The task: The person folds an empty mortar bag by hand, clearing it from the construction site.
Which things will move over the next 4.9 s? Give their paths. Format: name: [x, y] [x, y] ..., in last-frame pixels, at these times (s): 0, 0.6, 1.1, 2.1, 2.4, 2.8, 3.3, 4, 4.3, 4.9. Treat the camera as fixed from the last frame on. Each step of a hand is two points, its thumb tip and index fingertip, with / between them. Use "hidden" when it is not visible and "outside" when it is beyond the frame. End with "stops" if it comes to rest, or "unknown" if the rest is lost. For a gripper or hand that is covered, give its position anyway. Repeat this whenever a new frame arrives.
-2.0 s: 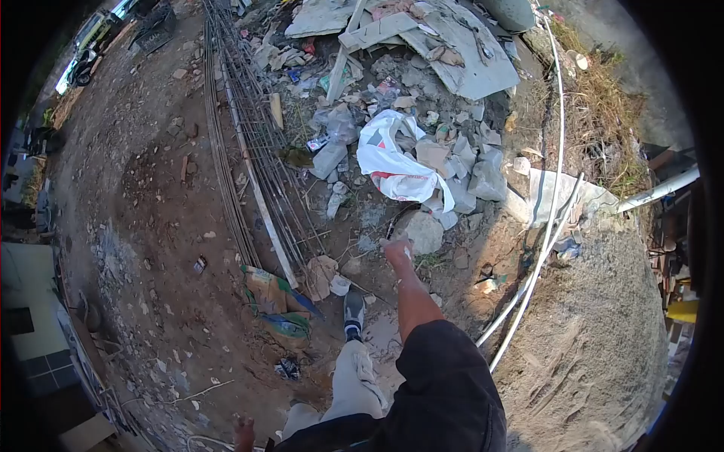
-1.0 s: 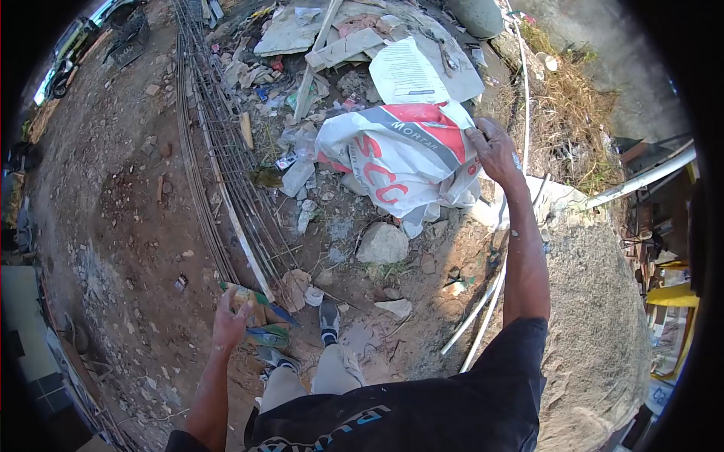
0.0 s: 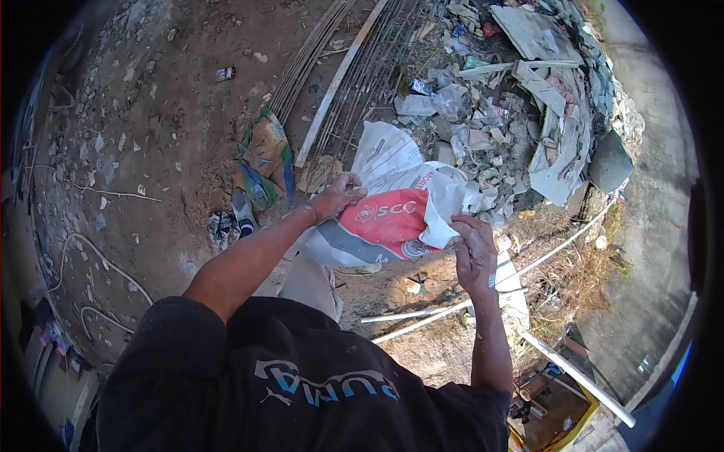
white and red paper mortar bag: [387, 209] [267, 198] [233, 239] [312, 166] [362, 175] [417, 222] [352, 204] [341, 210] [361, 238] [401, 221]
left hand: [367, 194]/[360, 187] [323, 196]/[331, 163] [278, 193]/[268, 147] [291, 116]/[277, 119] [322, 114]/[304, 110] [381, 166]/[374, 146] [324, 143]/[313, 122] [306, 259]/[327, 202] [344, 246]/[330, 217] [390, 152]/[357, 155]
right hand: [457, 238]/[452, 225] [360, 185]/[357, 108] [311, 167]/[304, 146] [482, 191]/[488, 174] [486, 230]/[497, 215] [446, 255]/[464, 201] [377, 266]/[360, 214] [336, 262]/[331, 233] [361, 257]/[360, 224] [410, 225]/[419, 216]

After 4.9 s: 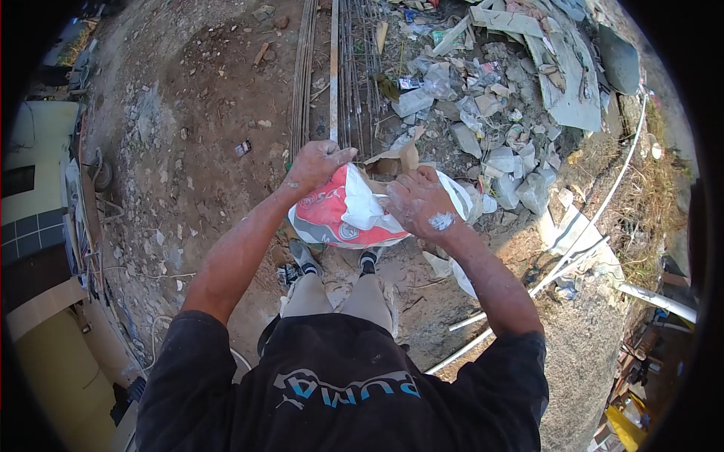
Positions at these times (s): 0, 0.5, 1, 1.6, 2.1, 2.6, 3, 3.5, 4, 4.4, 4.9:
white and red paper mortar bag: [362, 203] [374, 164] [389, 165] [418, 158] [430, 167] [431, 149] [448, 135] [460, 112] [405, 38] [165, 63] [180, 192]
left hand: [351, 151]/[328, 167] [294, 97]/[291, 112] [299, 78]/[292, 87] [378, 58]/[354, 61] [352, 63]/[332, 79] [268, 36]/[254, 52] [284, 5]/[266, 22] outside unknown
right hand: [390, 206]/[394, 194] [448, 213]/[456, 205] [485, 216]/[496, 210] [497, 165]/[511, 164] [512, 232]/[526, 228] [556, 322]/[561, 322] [561, 369]/[565, 373] [561, 313]/[569, 313] [416, 199]/[429, 168] [320, 123]/[330, 96] [211, 173]/[207, 169]

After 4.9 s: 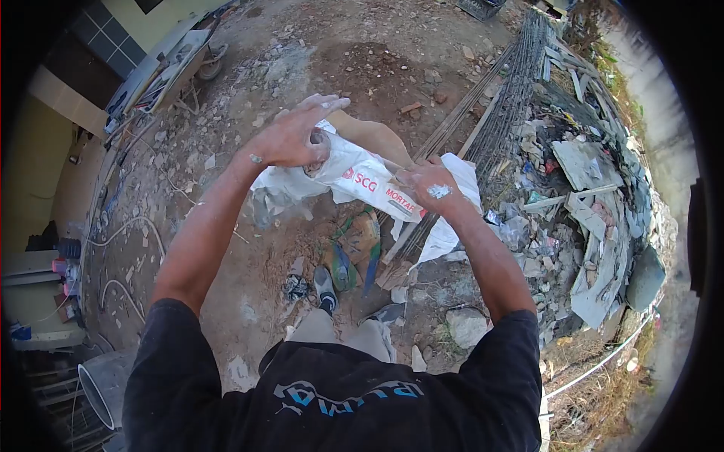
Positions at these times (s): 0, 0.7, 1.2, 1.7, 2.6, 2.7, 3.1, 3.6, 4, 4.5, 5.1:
white and red paper mortar bag: [362, 169] [397, 207] [316, 165] [208, 191] [82, 368] [85, 389] [132, 435] [122, 350] [124, 334] [148, 383] [158, 399]
torn white and red bag piece: hidden hidden [540, 338] [464, 331] hidden hidden hidden [469, 379] stops
left hand: [339, 158]/[340, 109] [401, 198]/[380, 191] [284, 141]/[274, 151] [147, 198]/[155, 206] [92, 436]/[89, 431] outside outside [152, 357]/[165, 355] [147, 352]/[144, 347] [149, 395]/[152, 383] outside
right hand: [405, 186]/[400, 178] [435, 206]/[444, 195] [579, 336]/[586, 329] [465, 322]/[468, 320] [131, 257]/[111, 235] [121, 279]/[101, 264] [127, 342]/[121, 340] [115, 337]/[113, 337] [113, 334]/[110, 339] [129, 374]/[126, 374] [121, 377]/[118, 374]

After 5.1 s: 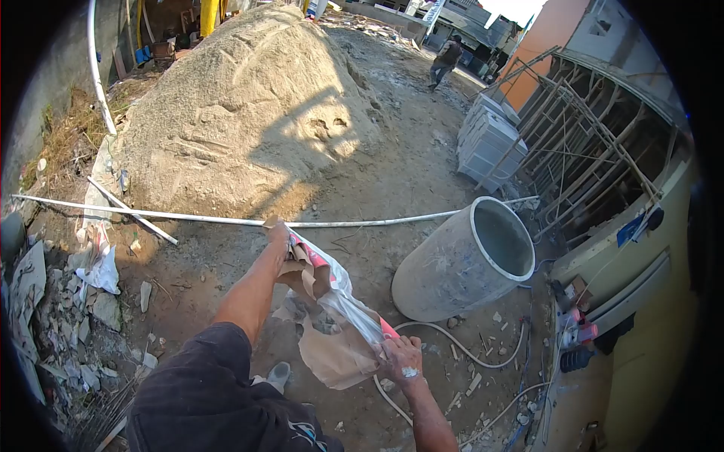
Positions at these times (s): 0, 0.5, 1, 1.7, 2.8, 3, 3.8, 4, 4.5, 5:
white and red paper mortar bag: [334, 311] [307, 272] [285, 266] [160, 292] [138, 450] [145, 448] [168, 433] [185, 436] [178, 431] [142, 421]
left hand: [277, 218]/[282, 226] [264, 201]/[268, 207] [207, 206]/[214, 213] [77, 281]/[85, 285] unknown
right hand: [377, 347]/[386, 349] [424, 352]/[434, 353] [453, 330]/[462, 329] [372, 248]/[378, 240] [172, 290]/[183, 286] [162, 289]/[173, 284] [107, 386]/[128, 408] [132, 412]/[152, 424] [147, 448]/[169, 448] [67, 206]/[79, 190]

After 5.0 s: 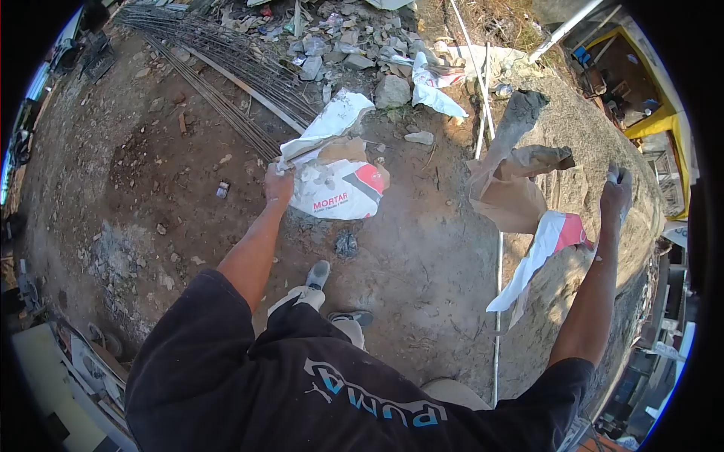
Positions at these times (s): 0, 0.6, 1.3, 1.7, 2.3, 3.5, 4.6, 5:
white and red paper mortar bag: [334, 169] [363, 153] [475, 270] [509, 358] [513, 394] [539, 367] [511, 418] [492, 431]
torn bag strip with brown paper lining: [529, 220] hidden hidden [400, 234] stops
left hand: [290, 172]/[280, 167] [275, 183]/[285, 167] [415, 208]/[400, 181] [445, 338]/[472, 320] [512, 381]/[512, 380] [545, 365]/[547, 367] [532, 409]/[532, 402] [522, 422]/[518, 415]
right hand: [609, 167]/[612, 176] [411, 200]/[435, 161] [476, 290]/[472, 287] [516, 385]/[518, 383] [486, 436]/[496, 431] [513, 393]/[509, 398] [520, 424]/[521, 422] [515, 426]/[512, 426]

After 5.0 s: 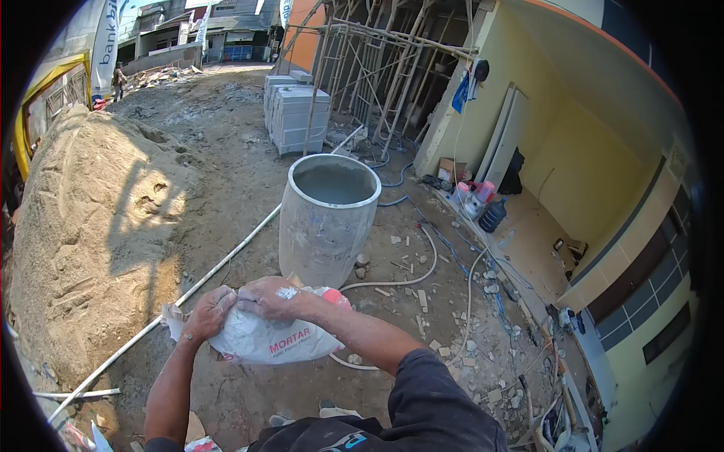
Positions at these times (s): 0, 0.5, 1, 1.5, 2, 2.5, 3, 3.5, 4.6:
white and red paper mortar bag: [269, 328] [303, 301] [288, 316] [275, 325] [237, 334] [224, 326] [212, 330] [245, 331] [239, 329]
left hand: [235, 297]/[233, 305] [235, 289]/[234, 299] [237, 278]/[235, 285] [253, 289]/[250, 294] [174, 314]/[175, 319] [197, 299]/[203, 303] [177, 294]/[168, 296] [234, 323]/[230, 318] [173, 290]/[173, 306]
right hand: [243, 308]/[249, 302] [253, 321]/[252, 313] [270, 317]/[278, 297] [277, 320]/[283, 311] [288, 336]/[298, 329] [264, 321]/[251, 286] [241, 313]/[235, 310] [256, 303]/[250, 298] [255, 335]/[255, 327]

